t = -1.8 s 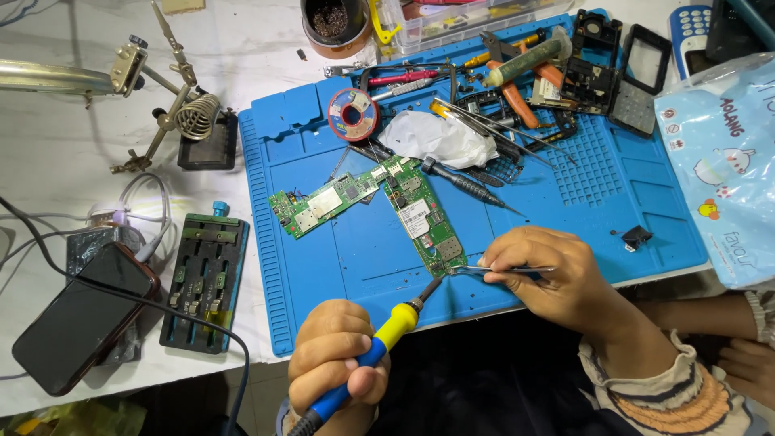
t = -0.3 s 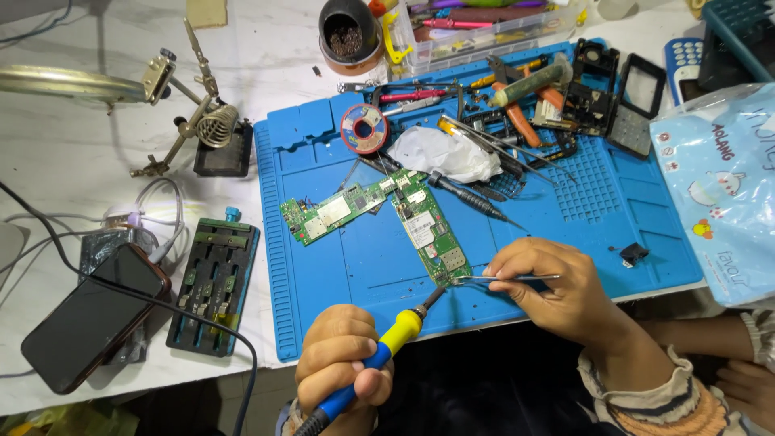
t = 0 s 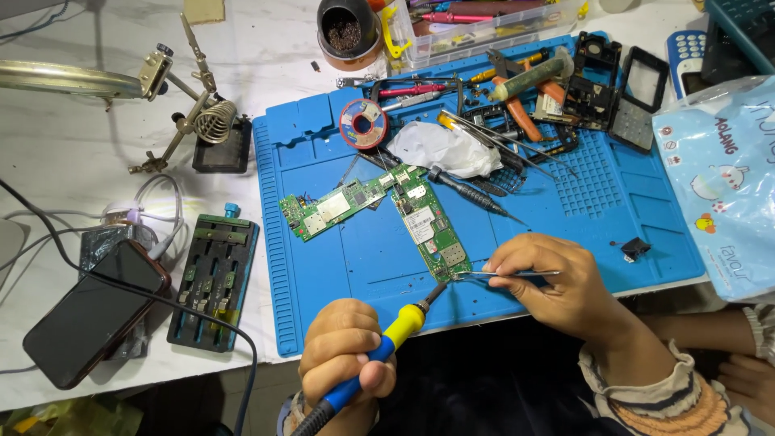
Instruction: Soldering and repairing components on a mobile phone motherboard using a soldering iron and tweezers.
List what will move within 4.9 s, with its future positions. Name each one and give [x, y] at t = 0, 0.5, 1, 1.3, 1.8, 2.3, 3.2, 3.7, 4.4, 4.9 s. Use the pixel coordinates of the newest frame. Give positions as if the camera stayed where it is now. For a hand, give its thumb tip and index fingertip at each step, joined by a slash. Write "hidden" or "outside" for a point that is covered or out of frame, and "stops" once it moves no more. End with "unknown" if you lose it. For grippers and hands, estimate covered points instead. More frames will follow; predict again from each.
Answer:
left hand: [373, 372]/[359, 362] [377, 368]/[363, 359] [388, 368]/[373, 361] [382, 372]/[368, 362] [378, 370]/[365, 360] [376, 371]/[363, 362] [386, 372]/[368, 365] [387, 368]/[372, 359] [391, 361]/[376, 354] [378, 366]/[365, 357]

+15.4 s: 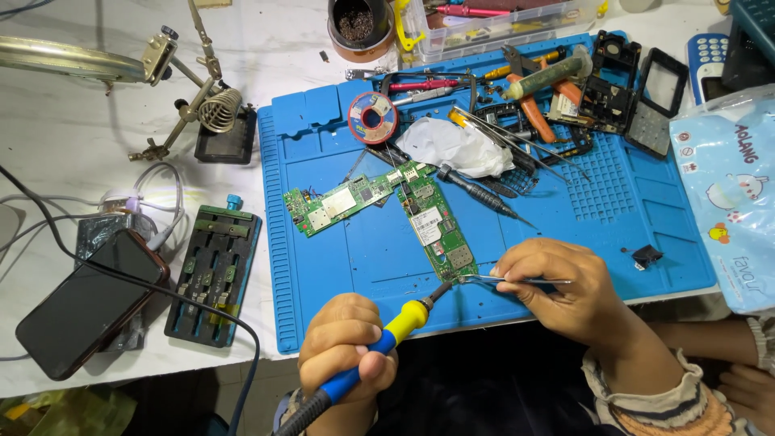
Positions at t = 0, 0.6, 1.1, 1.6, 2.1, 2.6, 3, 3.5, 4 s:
blue and yellow soldering iron: [391, 332] [392, 332] [394, 335] [395, 334] [390, 341] [379, 333] [375, 330] [379, 327] [383, 330]
left hand: [373, 358]/[360, 353] [376, 356]/[363, 351] [376, 359]/[363, 354] [376, 357]/[363, 353] [377, 363]/[367, 356] [364, 350]/[358, 347] [361, 339]/[354, 338] [372, 338]/[359, 335] [370, 344]/[362, 340]

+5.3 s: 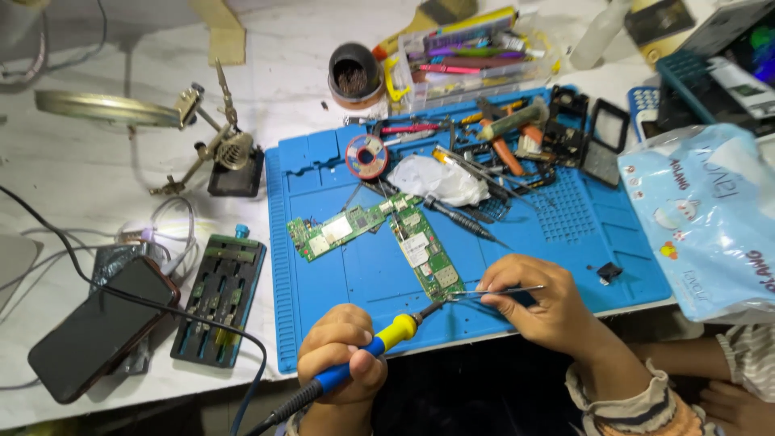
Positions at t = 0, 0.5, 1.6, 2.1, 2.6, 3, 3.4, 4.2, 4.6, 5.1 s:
metal tweezers: [499, 291] [531, 305] [519, 324] [515, 317] [490, 333] [490, 328] [489, 325] [492, 327] stops
left hand: [362, 356]/[355, 354] [355, 357]/[352, 356] [350, 348]/[353, 357] [358, 362]/[351, 361] [366, 359]/[355, 352] [370, 355]/[359, 350] [373, 354]/[363, 349] [378, 359]/[367, 354] [386, 357]/[371, 353] [376, 362]/[367, 359]
right hand: [484, 299]/[492, 293] [510, 302]/[524, 300] [502, 318]/[513, 318] [497, 313]/[509, 312] [476, 326]/[491, 329] [472, 320]/[491, 325] [471, 314]/[487, 323] [473, 315]/[489, 326] [475, 316]/[491, 324] [480, 319]/[495, 329]

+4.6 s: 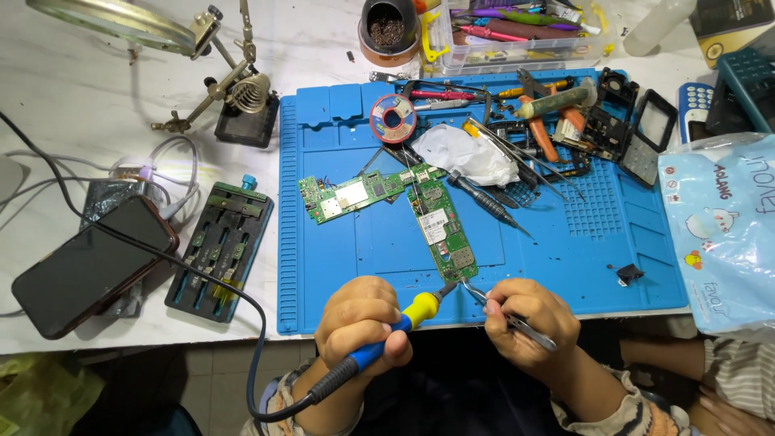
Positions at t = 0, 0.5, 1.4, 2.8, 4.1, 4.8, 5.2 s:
left hand: [403, 336]/[386, 330] [392, 340]/[379, 335] [386, 343]/[373, 334] [405, 335]/[388, 329] [397, 342]/[380, 334] stops

